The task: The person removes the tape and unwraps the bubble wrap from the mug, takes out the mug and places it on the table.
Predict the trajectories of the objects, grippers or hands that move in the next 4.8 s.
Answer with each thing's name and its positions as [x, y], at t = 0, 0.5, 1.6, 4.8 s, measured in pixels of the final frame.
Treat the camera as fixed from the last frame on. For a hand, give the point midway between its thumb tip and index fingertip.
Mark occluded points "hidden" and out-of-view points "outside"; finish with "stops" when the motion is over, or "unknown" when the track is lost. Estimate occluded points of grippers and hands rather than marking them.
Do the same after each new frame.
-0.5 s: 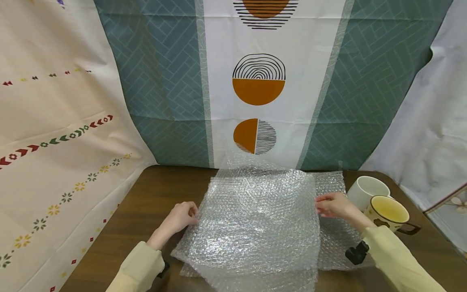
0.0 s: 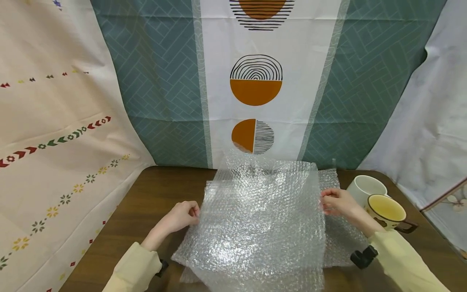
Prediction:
left hand: [194, 218] [198, 209] [200, 205] unknown
right hand: [319, 198] [327, 209] [318, 192] unknown

